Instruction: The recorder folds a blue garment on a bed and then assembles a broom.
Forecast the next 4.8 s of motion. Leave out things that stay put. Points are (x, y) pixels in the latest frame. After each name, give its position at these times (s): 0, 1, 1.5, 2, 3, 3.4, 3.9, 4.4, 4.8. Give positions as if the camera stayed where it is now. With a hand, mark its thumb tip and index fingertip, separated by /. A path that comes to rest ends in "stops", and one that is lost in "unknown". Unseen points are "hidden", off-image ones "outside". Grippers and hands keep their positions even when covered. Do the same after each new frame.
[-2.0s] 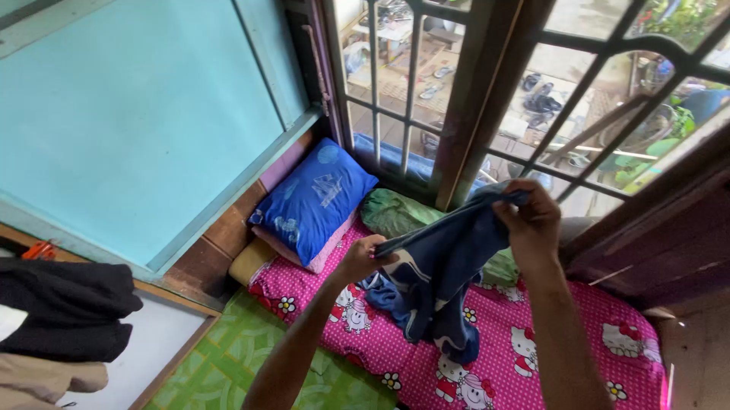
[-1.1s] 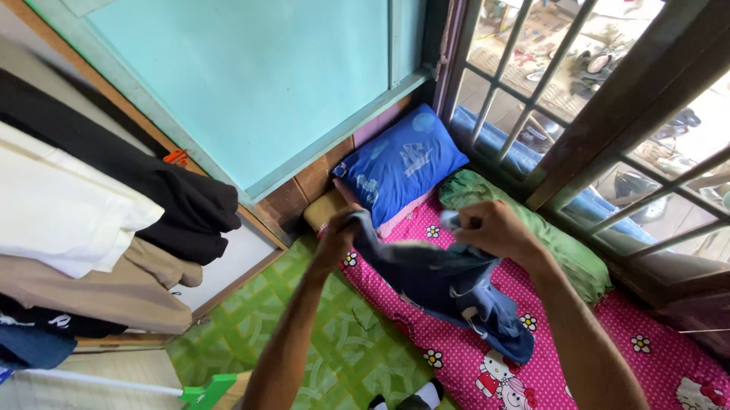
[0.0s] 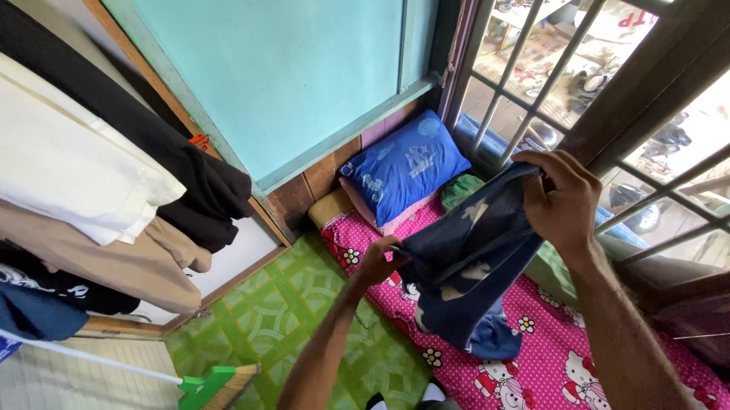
dark blue animal-print cloth: (468, 268) (509, 264) (552, 267) (553, 254) (546, 277) (537, 285) (531, 271) (565, 284) (539, 316)
left hand: (407, 258)/(405, 250) (400, 199)/(398, 193) (492, 180)/(497, 176) (525, 185)/(538, 166) (605, 282)/(657, 266) (537, 279)/(554, 277) (583, 245)/(572, 242) (559, 262)/(572, 257) (549, 261)/(543, 261)
right hand: (536, 171)/(521, 154) (627, 221)/(617, 206) (706, 255)/(696, 251) outside (595, 289)/(609, 294) (642, 285)/(656, 278) (612, 341)/(631, 360) outside outside

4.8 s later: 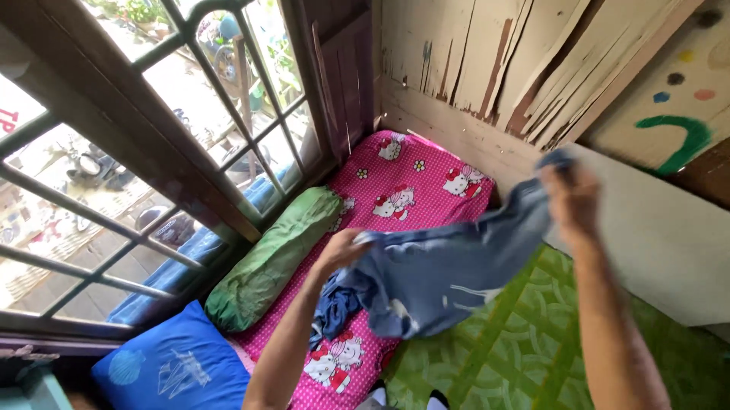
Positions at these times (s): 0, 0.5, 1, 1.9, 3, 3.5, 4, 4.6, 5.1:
dark blue animal-print cloth: (439, 268) (401, 283) (407, 276) (397, 266) (382, 243) (383, 277) (400, 253) (395, 273) (405, 242)
left hand: (371, 243)/(369, 247) (429, 229)/(432, 215) (417, 231)/(417, 219) (382, 224)/(383, 212) (336, 173)/(345, 173) (405, 218)/(406, 199) (352, 245)/(357, 237) (415, 223)/(415, 217) (353, 249)/(354, 239)
right hand: (549, 169)/(548, 170) (445, 220)/(446, 213) (435, 218)/(438, 203) (452, 218)/(457, 199) (471, 197)/(479, 173) (417, 209)/(413, 194) (473, 170)/(469, 163) (415, 231)/(418, 205) (490, 155)/(480, 145)

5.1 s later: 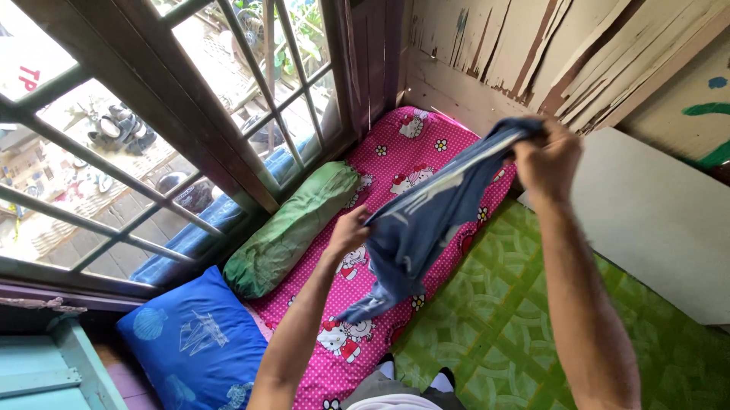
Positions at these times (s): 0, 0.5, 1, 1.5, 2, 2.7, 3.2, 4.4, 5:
dark blue animal-print cloth: (422, 222) (409, 258) (414, 251) (417, 253) (429, 260) (434, 276) (425, 272) (452, 260) (462, 263)
left hand: (368, 227)/(370, 218) (366, 228)/(375, 232) (398, 203)/(394, 215) (409, 213)/(421, 194) (396, 226)/(393, 231) (449, 241)/(454, 236) (453, 236)/(450, 229) (453, 240)/(455, 238) (463, 238)/(463, 231)
right hand: (521, 135)/(511, 123) (472, 161)/(474, 157) (459, 190)/(464, 184) (440, 209)/(438, 210) (460, 203)/(460, 206) (469, 210)/(457, 214) (459, 221)/(457, 214) (507, 209)/(503, 201) (539, 215)/(537, 209)

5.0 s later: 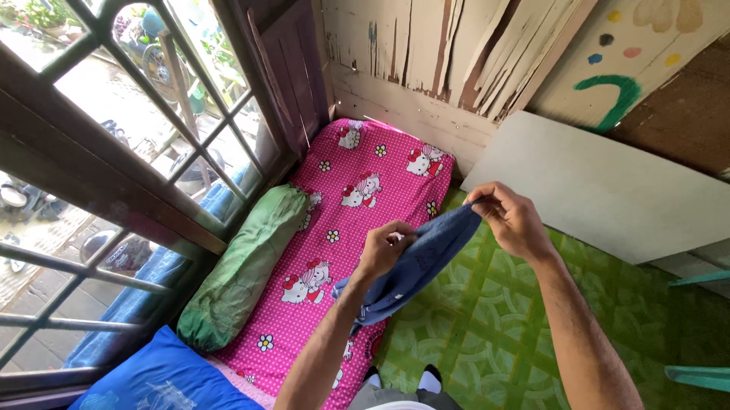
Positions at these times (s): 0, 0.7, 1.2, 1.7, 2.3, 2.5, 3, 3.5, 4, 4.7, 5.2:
dark blue animal-print cloth: (416, 264) (421, 257) (417, 253) (419, 258) (422, 257) (420, 264) (413, 275) (430, 247) (445, 253) (460, 246) (454, 252)
left hand: (414, 238)/(412, 231) (416, 227)/(416, 218) (407, 217)/(411, 211) (423, 239)/(416, 243) (422, 226)/(409, 226) (422, 226)/(406, 205) (416, 231)/(410, 221) (419, 232)/(418, 232) (431, 234)/(419, 222) (450, 203)/(436, 194) (436, 204)/(437, 195)
right hand: (475, 204)/(473, 199) (486, 196)/(485, 190) (491, 182)/(490, 175) (498, 175)/(497, 168) (515, 166)/(504, 169) (509, 161)/(494, 171) (439, 230)/(432, 214) (469, 197)/(463, 180) (483, 201)/(476, 186) (484, 188)/(482, 174) (473, 193)/(470, 180)

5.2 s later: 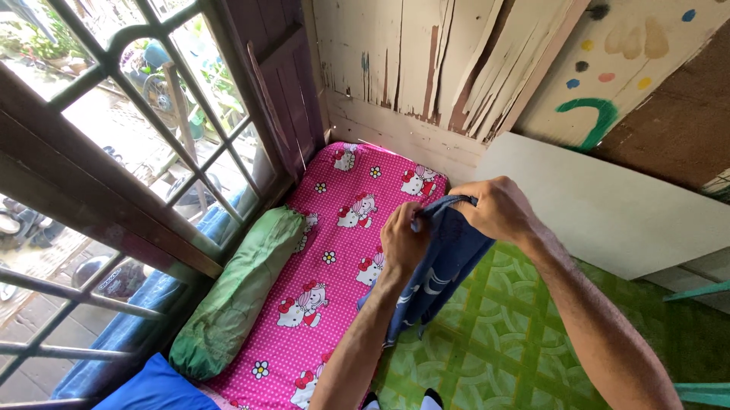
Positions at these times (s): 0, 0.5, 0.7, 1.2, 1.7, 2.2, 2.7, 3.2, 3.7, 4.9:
dark blue animal-print cloth: (439, 262) (432, 256) (435, 256) (442, 260) (446, 262) (446, 263) (456, 259) (460, 256) (446, 265) (426, 274)
left hand: (420, 217)/(420, 208) (400, 240)/(405, 231) (397, 229)/(402, 223) (437, 229)/(432, 224) (442, 242)/(439, 228) (452, 241)/(442, 222) (443, 233)/(439, 233) (447, 238)/(430, 246) (427, 234)/(421, 227) (416, 238)/(412, 230)
right hand: (453, 205)/(450, 192) (462, 198)/(461, 185) (466, 194)/(464, 182) (470, 197)/(469, 185) (481, 194)/(480, 181) (479, 197)/(477, 185) (486, 190)/(487, 181) (495, 192)/(496, 182) (497, 210)/(500, 198) (440, 217)/(438, 212)

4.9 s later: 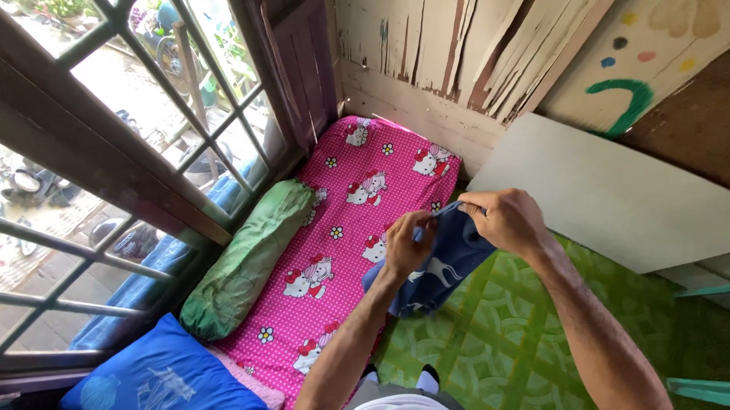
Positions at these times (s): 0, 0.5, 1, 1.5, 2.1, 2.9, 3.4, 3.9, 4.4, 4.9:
dark blue animal-print cloth: (443, 262) (449, 254) (463, 253) (470, 254) (480, 255) (488, 257) (462, 270) (433, 281) (446, 279) (456, 275)
left hand: (434, 225)/(430, 217) (430, 231)/(439, 220) (436, 233)/(448, 226) (468, 237)/(459, 225) (476, 236)/(467, 219) (458, 241)/(446, 239) (434, 224)/(439, 214) (430, 235)/(433, 221) (437, 236)/(435, 227) (434, 233)/(432, 220)
right hand: (461, 205)/(460, 199) (480, 199)/(481, 190) (507, 188)/(506, 177) (517, 191)/(518, 182) (520, 189)/(520, 181) (544, 187)/(545, 180) (503, 240)/(506, 214) (440, 232)/(439, 222) (458, 229)/(460, 221) (482, 230)/(483, 221)

